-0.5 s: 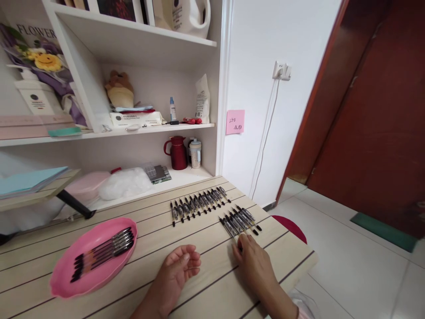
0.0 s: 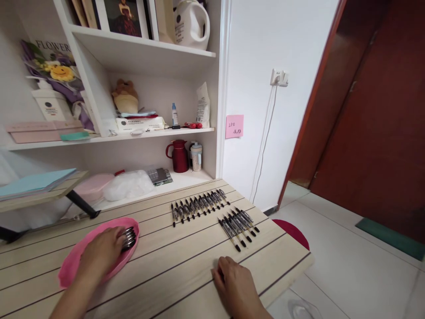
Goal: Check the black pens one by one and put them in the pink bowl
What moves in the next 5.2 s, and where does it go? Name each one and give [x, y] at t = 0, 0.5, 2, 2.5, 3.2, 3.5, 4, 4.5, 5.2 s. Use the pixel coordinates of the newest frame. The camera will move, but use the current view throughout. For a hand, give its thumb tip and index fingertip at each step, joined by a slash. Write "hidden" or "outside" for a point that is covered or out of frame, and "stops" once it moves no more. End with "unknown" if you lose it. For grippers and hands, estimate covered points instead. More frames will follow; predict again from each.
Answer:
black gel pen: [112, 249] [111, 243] [181, 267] [182, 268] stops
clear pen cap with black clip: hidden [129, 227] [215, 219] [219, 229] stops
silver pen tip cone: hidden hidden [191, 237] [191, 238] [193, 241] [194, 241] [193, 240] [193, 240] [202, 229]
left hand: [128, 237]/[128, 236] [121, 244]/[108, 250] [187, 256]/[191, 245] [188, 256]/[192, 247] [191, 259]/[194, 250] [192, 260]/[196, 254] stops
right hand: [219, 269]/[220, 276] [219, 271]/[220, 277] [215, 228]/[216, 222] [223, 236]/[223, 237] [211, 235]/[215, 244] [192, 236]/[196, 247] [193, 239]/[191, 242] [193, 239]/[192, 244] [206, 227]/[206, 227]

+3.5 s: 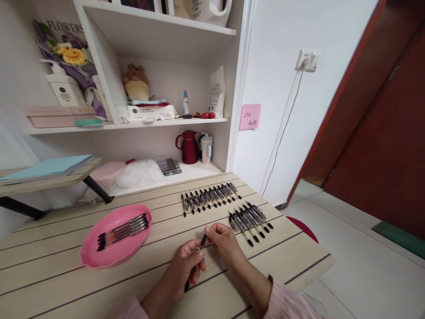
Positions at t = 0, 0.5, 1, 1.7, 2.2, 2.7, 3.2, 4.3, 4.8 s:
black gel pen: [196, 260] [195, 259] [195, 260] [195, 260] [196, 260] [195, 259] [196, 259] [193, 256] [195, 242]
silver pen tip cone: [207, 231] [206, 230] [205, 231] [215, 221] hidden hidden hidden hidden hidden
left hand: [205, 249]/[207, 244] [204, 246]/[207, 246] [203, 246]/[208, 245] [203, 247]/[208, 244] [204, 247]/[208, 243] [205, 248]/[209, 245] [204, 248]/[209, 244] [200, 243]/[198, 236] [194, 238]/[192, 229]
right hand: [205, 227]/[209, 237] [207, 229]/[203, 232] [206, 229]/[205, 234] [219, 219]/[218, 219] [235, 250]/[237, 259] [227, 249]/[230, 249] [242, 245]/[239, 249] [210, 275]/[213, 280] [212, 269]/[208, 273]

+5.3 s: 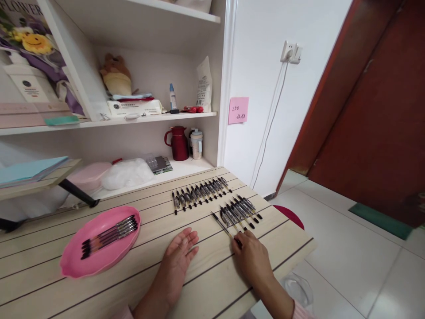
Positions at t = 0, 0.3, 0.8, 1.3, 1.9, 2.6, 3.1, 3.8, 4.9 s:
black gel pen: hidden hidden hidden hidden hidden hidden hidden [108, 240] [195, 265]
right hand: [237, 240]/[236, 247] [237, 240]/[236, 241] [238, 239]/[237, 241] [237, 238]/[237, 240] [235, 236]/[238, 240] [234, 237]/[238, 241] [233, 237]/[238, 241] [214, 268]/[216, 277] [203, 232]/[204, 243]

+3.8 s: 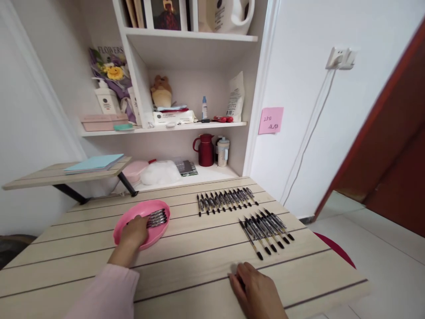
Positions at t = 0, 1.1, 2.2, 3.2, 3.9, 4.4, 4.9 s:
black gel pen: [146, 223] [218, 264] [214, 264] [215, 267] [213, 266] [214, 259] [214, 263]
clear pen cap with black clip: hidden [230, 236] [238, 227] [241, 229] stops
left hand: [145, 228]/[149, 224] [227, 257]/[227, 260] [221, 256]/[225, 251] [223, 255]/[224, 256] [221, 250]/[225, 255] [221, 250]/[226, 256] [220, 250]/[226, 251]
right hand: [236, 274]/[238, 283] [228, 234]/[227, 246] [241, 234]/[242, 235] [222, 235]/[225, 246] [226, 234]/[222, 238] [228, 233]/[223, 235] [243, 249]/[242, 254]

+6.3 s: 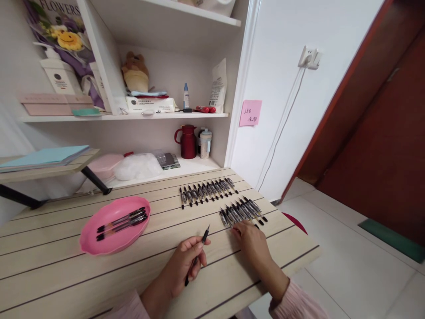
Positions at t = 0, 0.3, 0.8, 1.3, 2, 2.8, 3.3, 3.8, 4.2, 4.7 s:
black gel pen: [197, 255] [196, 255] [196, 253] [198, 238] [225, 225] [227, 226] [231, 228] [225, 230] stops
black gel pen: hidden hidden hidden hidden hidden hidden hidden hidden [121, 223] [148, 226]
left hand: [204, 244]/[209, 242] [204, 243]/[209, 242] [204, 243]/[209, 243] [201, 235]/[197, 231] [200, 236]/[202, 231] [200, 237]/[203, 232] [202, 237]/[204, 233] [178, 223]/[179, 217] [126, 220]/[129, 219] [155, 219]/[156, 220]
right hand: [234, 229]/[234, 235] [228, 228]/[231, 233] [229, 227]/[232, 231] [206, 262]/[207, 268] [231, 234]/[230, 240] [231, 235]/[232, 241] [231, 238]/[232, 239] [216, 258]/[217, 264] [213, 261]/[214, 267] [207, 254]/[211, 265]

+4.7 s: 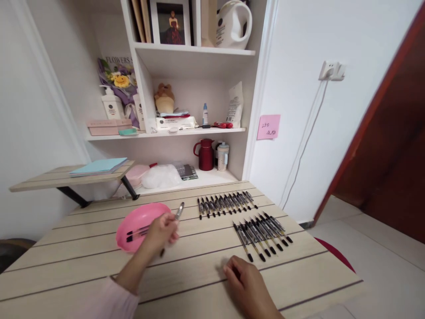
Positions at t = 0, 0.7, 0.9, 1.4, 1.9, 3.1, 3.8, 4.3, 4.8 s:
black gel pen: [172, 229] [213, 267] [208, 273] [206, 270] [207, 270] [206, 275] [207, 270] stops
clear pen cap with black clip: [180, 210] [227, 241] [235, 235] [237, 226] [233, 232] stops
silver pen tip cone: hidden hidden [223, 247] [218, 243] [220, 243] [219, 246] [219, 241] [218, 241] [237, 243]
left hand: [178, 224]/[179, 225] [220, 257]/[222, 267] [218, 259]/[222, 261] [216, 255]/[219, 254] [216, 256]/[219, 256] [216, 256]/[215, 262] [214, 251]/[217, 260] stops
right hand: [226, 264]/[230, 277] [227, 238]/[223, 242] [237, 233]/[234, 233] [243, 233]/[243, 232] [237, 238]/[238, 240] [218, 239]/[219, 249] [221, 237]/[216, 242] [218, 240]/[216, 245] [238, 241]/[240, 248]

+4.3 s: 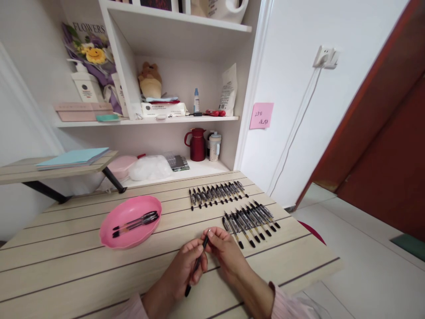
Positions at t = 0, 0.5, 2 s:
silver pen tip cone: [209, 233] [228, 233] hidden
right hand: [209, 233]/[207, 237] [229, 231]/[230, 238] [234, 233]/[236, 239]

